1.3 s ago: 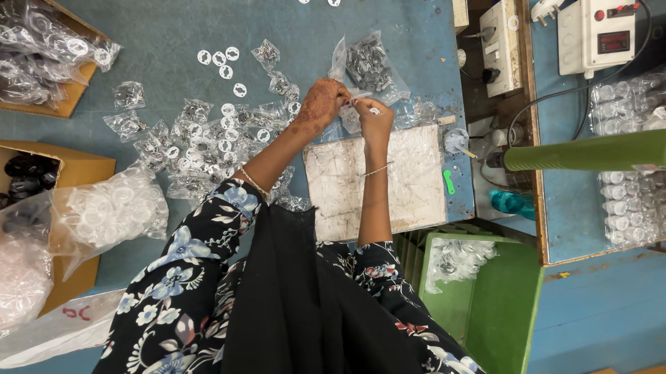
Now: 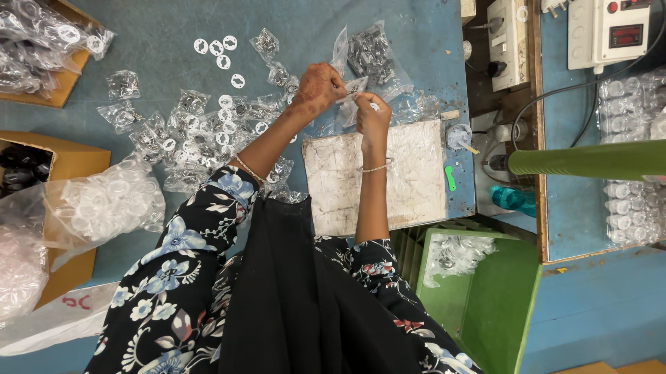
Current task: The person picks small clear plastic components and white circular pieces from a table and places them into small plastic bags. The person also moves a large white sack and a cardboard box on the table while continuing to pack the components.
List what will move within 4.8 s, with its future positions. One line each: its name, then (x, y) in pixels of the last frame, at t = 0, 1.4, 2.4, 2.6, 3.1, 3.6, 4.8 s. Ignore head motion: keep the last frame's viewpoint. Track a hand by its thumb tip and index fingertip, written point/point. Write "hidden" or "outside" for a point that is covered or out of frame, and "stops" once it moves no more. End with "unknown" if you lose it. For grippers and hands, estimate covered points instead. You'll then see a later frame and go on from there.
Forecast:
small clear bag of screws: (354, 87) outside (378, 4) stops
narrow clear pouch of small metal parts: (339, 52) (339, 52) (339, 52) (339, 52) (339, 52) (335, 17) (314, 2)
white plastic disc: (375, 106) outside (383, 70) (402, 102) hidden hidden hidden
left hand: (346, 90)/(342, 87) (240, 175)/(247, 169) (218, 211)/(225, 200) (216, 209)/(223, 199) (219, 207)/(221, 197) (201, 217)/(204, 208) (240, 115)/(236, 97)
right hand: (357, 95)/(355, 97) outside (384, 55)/(385, 71) (409, 86)/(401, 90) (381, 68)/(393, 89) outside (301, 145)/(305, 143)

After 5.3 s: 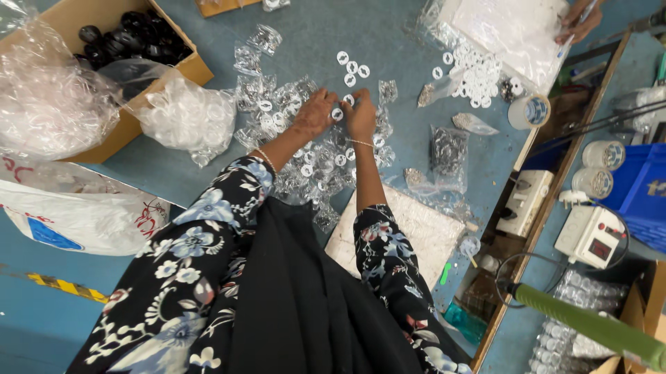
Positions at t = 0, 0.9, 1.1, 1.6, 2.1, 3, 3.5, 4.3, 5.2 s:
handful of white plastic discs: (352, 69) (352, 71) (352, 68) (353, 72) (315, 63) (286, 110) (263, 100) hidden (281, 138)
left hand: (337, 120)/(340, 96) (360, 53)/(363, 57) (360, 33)/(349, 39) (352, 64)/(346, 38) (311, 35)/(318, 36) (286, 82)/(296, 87) (281, 89)/(279, 86) (268, 77)/(265, 76) (280, 108)/(297, 115)
right hand: (336, 94)/(355, 86) (358, 57)/(366, 47) (356, 59)/(363, 52) (352, 72)/(360, 58) (337, 60)/(350, 50) (314, 73)/(312, 63) (329, 91)/(327, 82) (312, 116)/(314, 112) (284, 128)/(296, 117)

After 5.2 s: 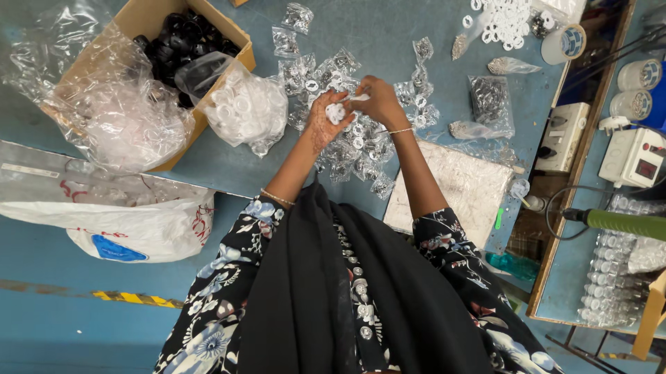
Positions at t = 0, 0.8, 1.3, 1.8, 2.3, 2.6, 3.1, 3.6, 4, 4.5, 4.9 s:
handful of white plastic discs: (335, 112) (329, 105) (392, 86) (447, 69) (496, 54) hidden hidden hidden hidden hidden hidden
bunch of white slotted discs: hidden hidden hidden hidden hidden hidden hidden (434, 109) (432, 120) (429, 134) (428, 144)
left hand: (332, 83)/(349, 87) (331, 72)/(340, 72) (465, 105)/(452, 77) (509, 258)/(623, 251) (530, 272)/(622, 270) (540, 288)/(601, 291) (405, 108)/(417, 93) (389, 120)/(399, 112) (380, 126)/(387, 119) (400, 118)/(401, 113) (401, 120)/(397, 104)
right hand: (342, 100)/(352, 87) (351, 77)/(350, 73) (458, 90)/(426, 68) unknown

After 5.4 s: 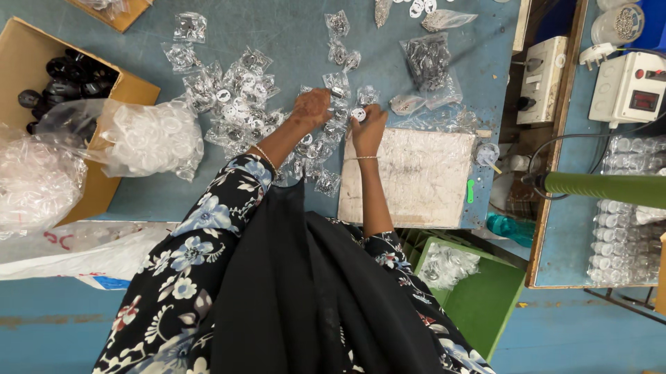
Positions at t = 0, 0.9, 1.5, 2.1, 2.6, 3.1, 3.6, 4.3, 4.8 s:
bunch of white slotted discs: (359, 114) (240, 166) (209, 182) (225, 161) (227, 158) (234, 159) (239, 137) (243, 148) (242, 148)
left hand: (335, 115)/(327, 94) (230, 144)/(247, 151) (203, 157)/(207, 170) (219, 133)/(225, 143) (219, 133)/(225, 140) (228, 133)/(235, 141) (227, 119)/(243, 113) (235, 122)/(242, 131) (233, 124)/(241, 133)
right hand: (350, 110)/(365, 100) (238, 168)/(222, 159) (238, 117)/(222, 100) (232, 122)/(227, 103) (236, 102)/(226, 91) (261, 121)/(256, 108) (242, 122)/(239, 115) (249, 92)/(251, 80) (245, 87)/(247, 75)

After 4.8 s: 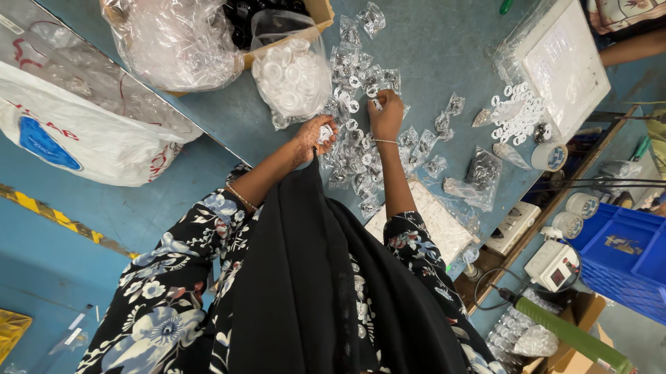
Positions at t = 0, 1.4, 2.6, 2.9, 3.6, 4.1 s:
bunch of white slotted discs: (325, 134) (316, 136) (331, 132) (340, 121) hidden hidden
left hand: (335, 112)/(334, 123) (326, 115)/(326, 126) (337, 111)/(348, 120) (351, 98)/(363, 106) (346, 106)/(337, 85) (338, 135)/(338, 120)
right hand: (367, 96)/(377, 90) (366, 101)/(366, 94) (366, 103)/(378, 97) (345, 123)/(341, 113) (358, 71)/(363, 71) (339, 93)/(337, 86)

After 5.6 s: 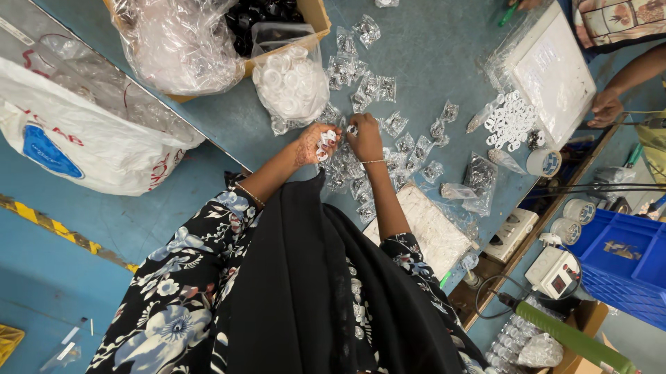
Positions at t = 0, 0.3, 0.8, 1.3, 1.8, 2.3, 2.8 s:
bunch of white slotted discs: (327, 140) (324, 147) (318, 151) (309, 152) (305, 152) stops
left hand: (340, 122)/(347, 130) (341, 130)/(345, 139) (331, 135)/(336, 144) (323, 135)/(327, 144) (316, 134)/(320, 144) (312, 136)/(315, 145) (312, 138)/(315, 147)
right hand: (347, 130)/(349, 118) (352, 138)/(357, 131) (350, 131)/(365, 119) (356, 120)/(369, 120) (369, 126)/(384, 117) (354, 129)/(366, 115) (363, 122)/(362, 118)

